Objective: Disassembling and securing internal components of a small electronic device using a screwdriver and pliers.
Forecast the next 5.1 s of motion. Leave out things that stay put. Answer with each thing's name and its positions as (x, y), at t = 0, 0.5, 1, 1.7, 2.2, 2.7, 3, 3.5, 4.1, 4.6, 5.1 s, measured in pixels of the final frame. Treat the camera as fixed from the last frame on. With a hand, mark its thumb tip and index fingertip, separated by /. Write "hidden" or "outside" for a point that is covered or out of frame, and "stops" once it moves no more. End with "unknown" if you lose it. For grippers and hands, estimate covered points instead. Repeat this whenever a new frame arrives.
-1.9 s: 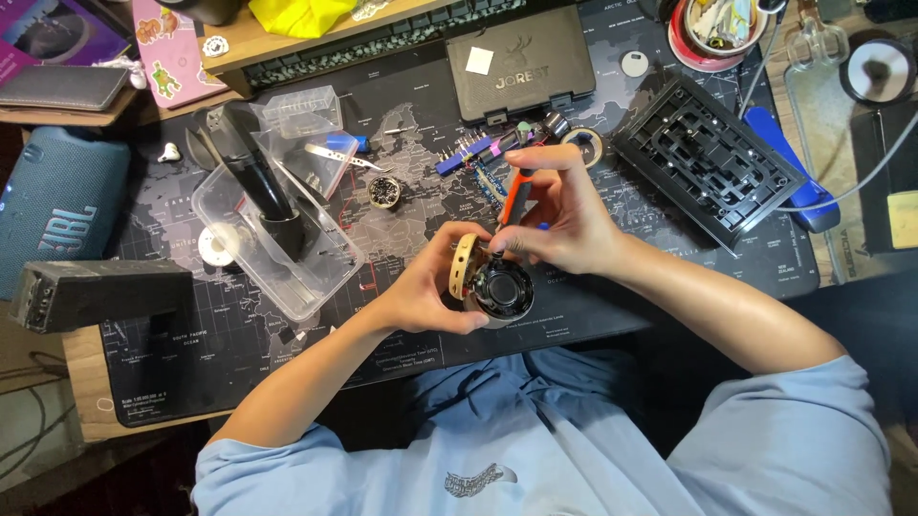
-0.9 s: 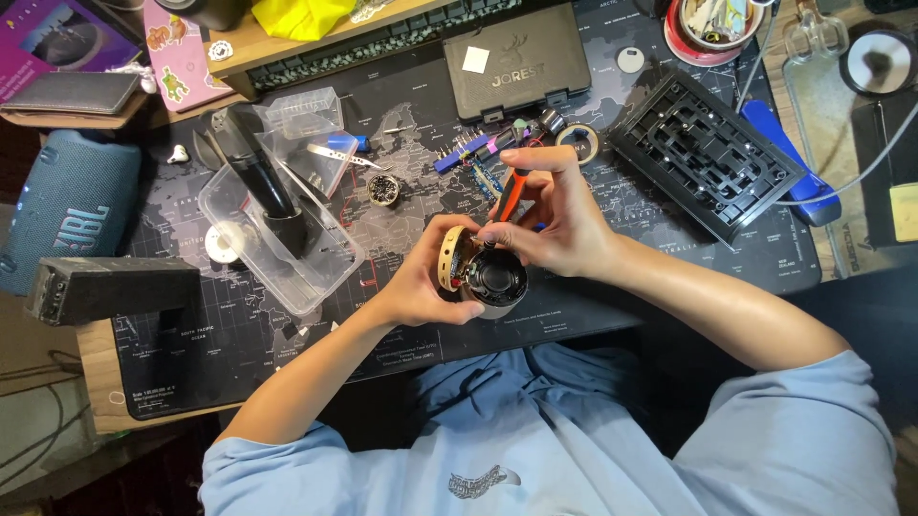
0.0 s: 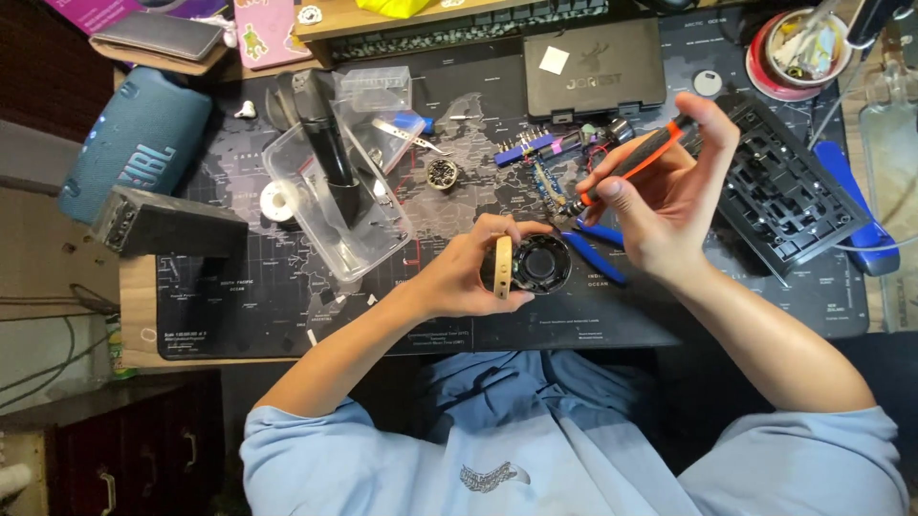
orange and black screwdriver: (635, 159) (644, 155) (645, 153) (631, 150) (612, 173) (596, 184) (595, 184) (607, 166) (650, 138) (653, 161) (645, 140)
metal cylindrical device with wired gold cap: (531, 265) (530, 262) (530, 262) (530, 262) (530, 262) (530, 262) (530, 262) (530, 262) (531, 262) (527, 244) (518, 231)
left hand: (529, 297)/(515, 246) (368, 201)/(363, 212) (344, 228)/(360, 224) (483, 196)/(474, 204) (494, 194)/(495, 205) (507, 206)/(512, 193) (511, 211)/(512, 195) (522, 218)/(523, 191) (515, 318)/(544, 228) (501, 254)/(545, 230) (503, 252)/(509, 204)
right hand: (603, 175)/(673, 110) (612, 166)/(684, 101) (611, 166)/(682, 103) (598, 173)/(683, 75) (576, 194)/(648, 153) (558, 198)/(628, 166) (556, 199)/(626, 167) (563, 187)/(636, 131) (615, 154)/(698, 74) (630, 175)/(711, 100) (622, 151)/(688, 110)

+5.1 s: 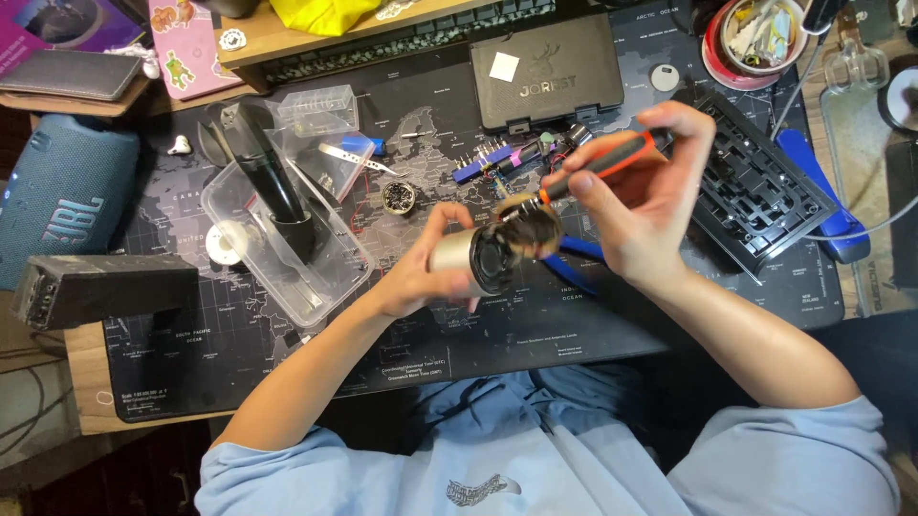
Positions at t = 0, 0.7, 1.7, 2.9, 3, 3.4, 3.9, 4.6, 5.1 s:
orange and black screwdriver: (600, 165) (573, 166) (565, 169) (555, 178) (553, 184) (549, 196) (544, 198) stops
metal cylindrical device with wired gold cap: (480, 258) (464, 245) (464, 234) (452, 233) stops
left hand: (466, 285)/(469, 231) (433, 215)/(460, 228) (429, 212)/(462, 220) (433, 224)/(457, 218) (433, 224)/(458, 220) (432, 225)/(453, 225) (434, 219)/(456, 220) (431, 214)/(457, 215) (431, 212)/(457, 228)
right hand: (577, 177)/(641, 132) (545, 183)/(597, 142) (531, 173)/(590, 142) (532, 198)/(543, 169) (531, 202)/(534, 172) (521, 210)/(517, 199) (527, 209)/(521, 198) (530, 209)/(525, 196) (529, 211)/(529, 195)

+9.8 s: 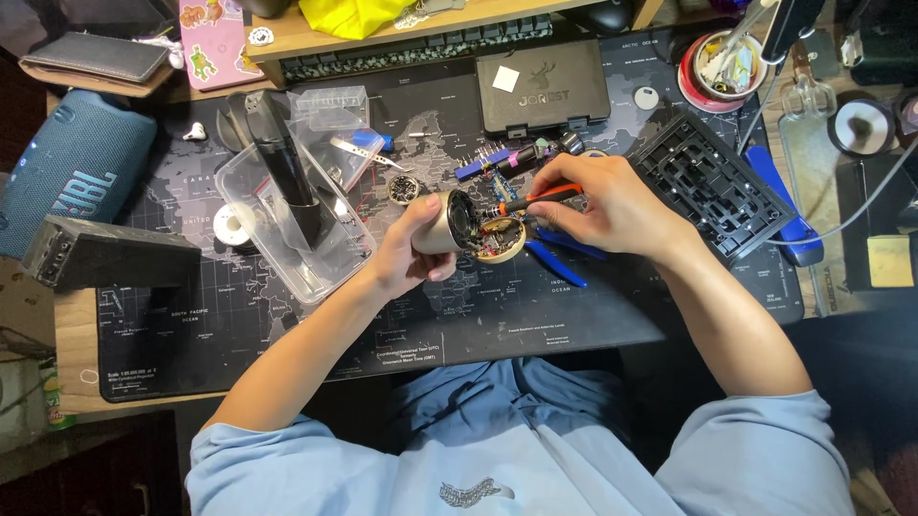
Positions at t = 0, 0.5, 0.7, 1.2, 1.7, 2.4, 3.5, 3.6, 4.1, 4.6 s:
orange and black screwdriver: (544, 195) (545, 198) (543, 197) (545, 200) (542, 200) (543, 200) (547, 199) (547, 195) (586, 136) (591, 163)
metal cylindrical device with wired gold cap: (452, 224) (453, 223) (452, 223) (452, 225) (451, 223) (453, 228) (459, 233) (461, 231) (468, 219) (479, 243)
left hand: (441, 194)/(466, 224) (440, 189)/(468, 220) (440, 191)/(467, 222) (440, 192)/(467, 223) (434, 186)/(465, 223) (442, 203)/(465, 212) (457, 221)/(466, 218) (457, 219)/(466, 213) (472, 269)/(466, 197) (475, 296)/(482, 218)
right hand: (532, 208)/(532, 195) (531, 204)/(538, 193) (531, 210)/(537, 195) (534, 203)/(543, 208) (530, 212)/(537, 200) (524, 212)/(529, 193) (530, 190)/(552, 217) (529, 184)/(549, 214) (580, 138)/(589, 124) (562, 172)/(561, 159)

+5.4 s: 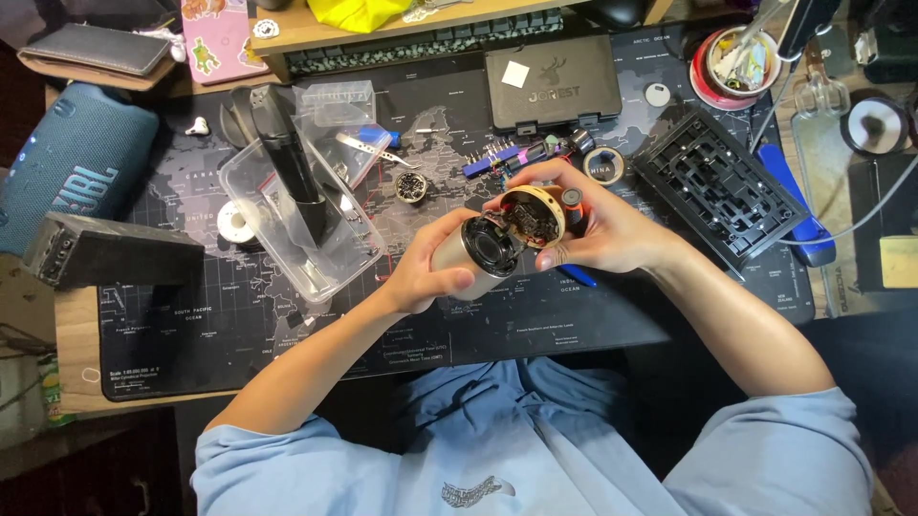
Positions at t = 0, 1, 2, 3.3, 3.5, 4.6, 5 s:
orange and black screwdriver: (572, 208) (571, 239) (552, 245) (562, 246) (548, 243) (550, 228) (543, 230)
metal cylindrical device with wired gold cap: (488, 248) (486, 255) (482, 252) (487, 247) (489, 252) (485, 266) (484, 267)
left hand: (475, 286)/(499, 235) (484, 298)/(495, 231) (491, 290)/(491, 227) (493, 281)/(481, 211) (492, 287)/(480, 224) (485, 295)/(495, 241) (488, 297)/(498, 244)
right hand: (537, 265)/(512, 180) (522, 288)/(515, 213) (512, 282)/(503, 213) (523, 232)/(512, 208) (520, 222)/(510, 208) (516, 237)/(518, 244) (511, 241)/(518, 245)

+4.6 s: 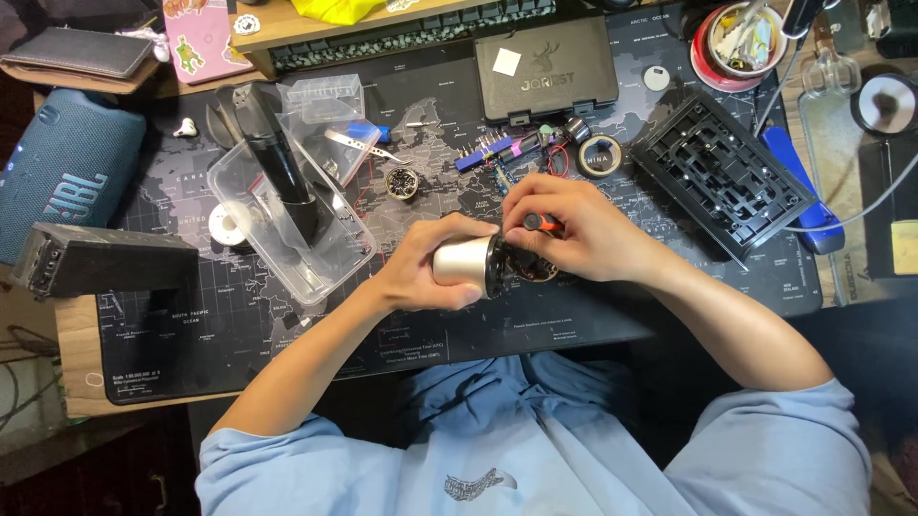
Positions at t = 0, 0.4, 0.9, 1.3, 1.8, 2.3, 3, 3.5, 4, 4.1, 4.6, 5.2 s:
orange and black screwdriver: (542, 224) (536, 225) (561, 218) (552, 233) (543, 239) (538, 252) (525, 262) (515, 264) (524, 244) (520, 246) (527, 250) (528, 250)
metal cylindrical device with wired gold cap: (478, 264) (476, 265) (480, 252) (479, 240) (481, 244) (480, 249) (475, 249) (473, 254) (469, 253) (469, 254) (471, 258) (470, 262)
left hand: (479, 293)/(488, 237) (482, 294)/(491, 240) (491, 276)/(498, 228) (488, 261)/(490, 215) (493, 261)/(496, 214) (493, 271)/(494, 210) (487, 276)/(484, 212) (477, 276)/(483, 224) (477, 275)/(485, 221) (476, 274)/(484, 221) (477, 280)/(484, 229) (475, 277)/(486, 230)
right hand: (508, 234)/(510, 240) (503, 238)/(511, 241) (522, 233)/(508, 206) (510, 237)/(499, 212) (504, 221)/(503, 209) (518, 218)/(501, 214) (528, 218)/(505, 217) (532, 228)/(492, 215) (512, 231)/(497, 220) (516, 228)/(502, 222) (522, 233)/(504, 229) (518, 232)/(503, 230)

